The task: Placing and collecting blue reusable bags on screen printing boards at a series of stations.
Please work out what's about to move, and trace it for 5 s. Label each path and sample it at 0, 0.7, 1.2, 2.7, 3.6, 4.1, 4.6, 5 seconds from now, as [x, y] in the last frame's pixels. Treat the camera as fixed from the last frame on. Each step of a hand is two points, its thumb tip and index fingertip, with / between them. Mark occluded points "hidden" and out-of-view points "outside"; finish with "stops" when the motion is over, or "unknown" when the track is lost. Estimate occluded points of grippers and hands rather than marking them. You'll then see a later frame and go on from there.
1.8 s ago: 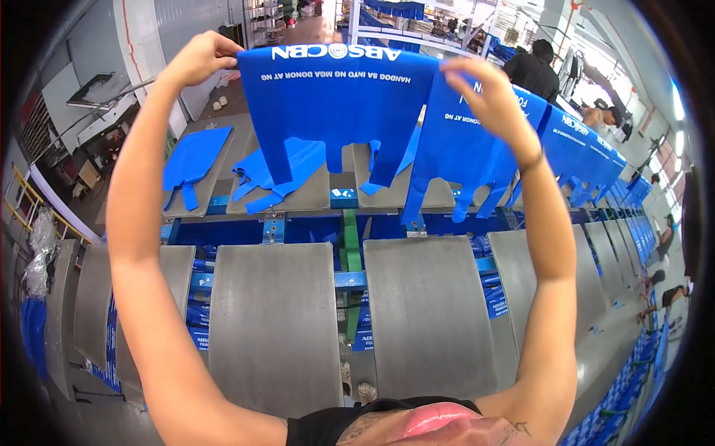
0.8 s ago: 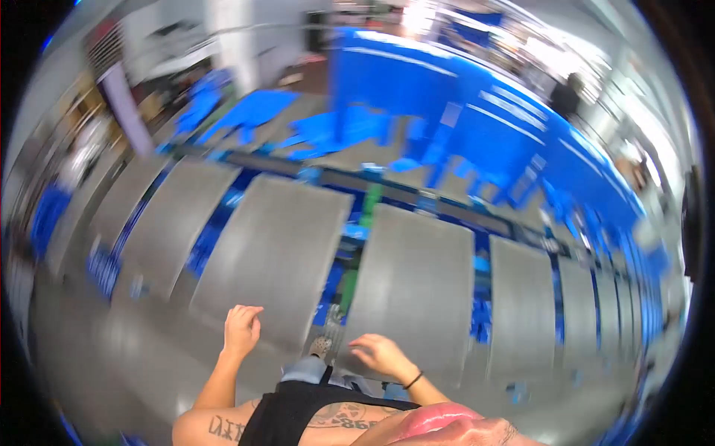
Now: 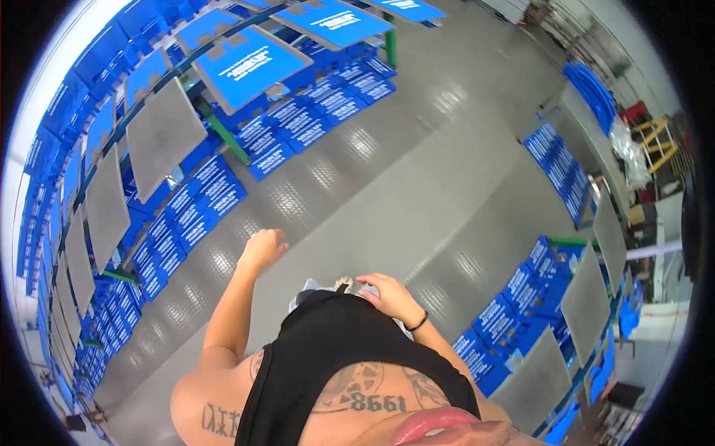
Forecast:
blue printed reusable bag: [248, 67] [248, 67] [245, 58] [549, 277] [604, 431] stops
left hand: [287, 249]/[284, 237] [297, 80]/[296, 72] [285, 62]/[301, 49] [608, 269]/[608, 270] unknown
right hand: [364, 294]/[360, 282] [291, 135]/[289, 130] [269, 85]/[273, 73] [561, 353]/[561, 352] unknown

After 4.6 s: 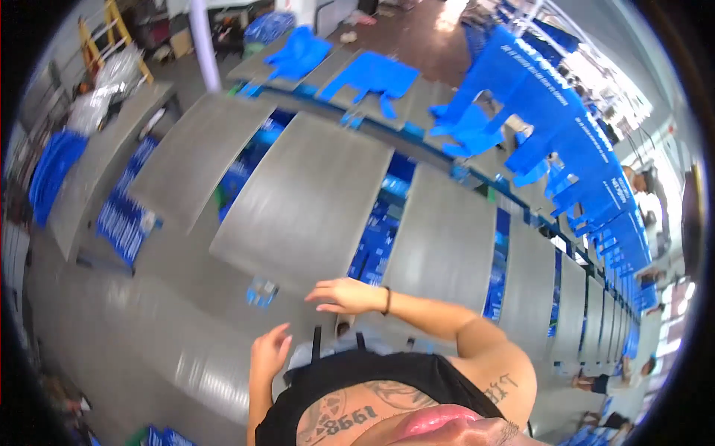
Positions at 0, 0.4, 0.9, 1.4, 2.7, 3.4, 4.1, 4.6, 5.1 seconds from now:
blue printed reusable bag: outside outside outside outside [120, 438] [173, 282] [356, 76] [416, 27] [419, 32]
left hand: [280, 337]/[277, 326] outside/[214, 444] outside outside [79, 408]/[76, 397] [114, 209]/[119, 204] outside outside outside
right hand: [325, 306]/[315, 295] [249, 400]/[242, 393] [171, 406]/[168, 403] outside [138, 428]/[137, 422] [256, 281]/[259, 271] [488, 46]/[491, 33] outside [501, 20]/[508, 17]

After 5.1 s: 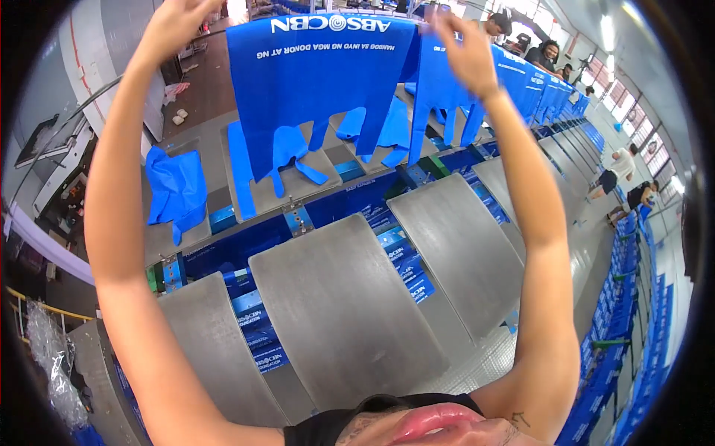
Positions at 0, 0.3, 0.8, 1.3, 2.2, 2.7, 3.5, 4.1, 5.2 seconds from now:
blue printed reusable bag: hidden hidden hidden hidden hidden hidden hidden outside [215, 275]
left hand: outside [233, 54]/[237, 26] [311, 297]/[307, 271] outside unknown
right hand: [462, 28]/[461, 18] [425, 324]/[420, 315] [458, 406]/[455, 399] outside outside unknown

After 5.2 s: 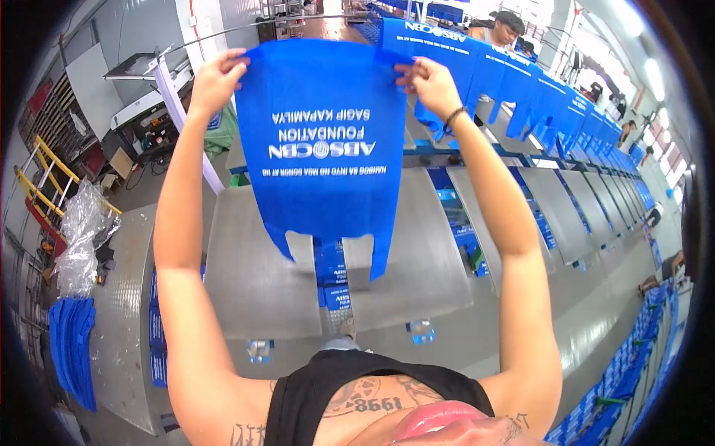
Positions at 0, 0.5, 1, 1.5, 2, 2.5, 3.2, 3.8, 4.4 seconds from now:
blue printed reusable bag: [324, 143] [331, 55] [314, 66] [314, 66] hidden hidden hidden hidden hidden
left hand: [244, 64]/[245, 51] outside [275, 11]/outside [333, 326]/[335, 318] [322, 432]/[317, 429] outside outside outside unknown
right hand: [408, 71]/[401, 63] outside [377, 15]/[376, 7] [405, 339]/[403, 319] [395, 358]/[386, 344] outside outside outside outside

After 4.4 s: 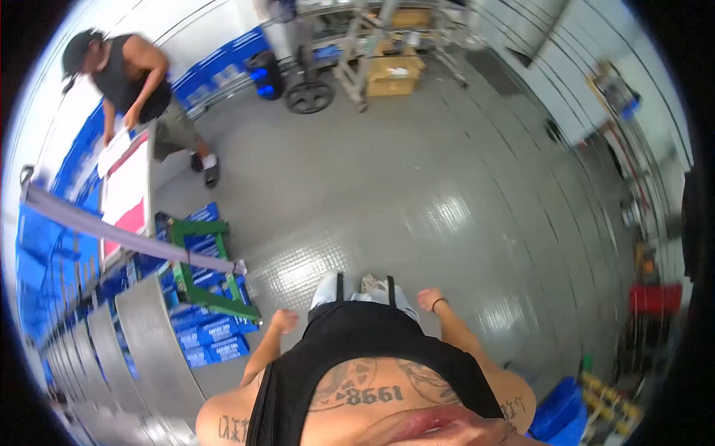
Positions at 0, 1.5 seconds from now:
left hand: [298, 318]/[300, 314] [431, 240]/[433, 244]
right hand: [418, 296]/[415, 296] [325, 159]/[327, 161]

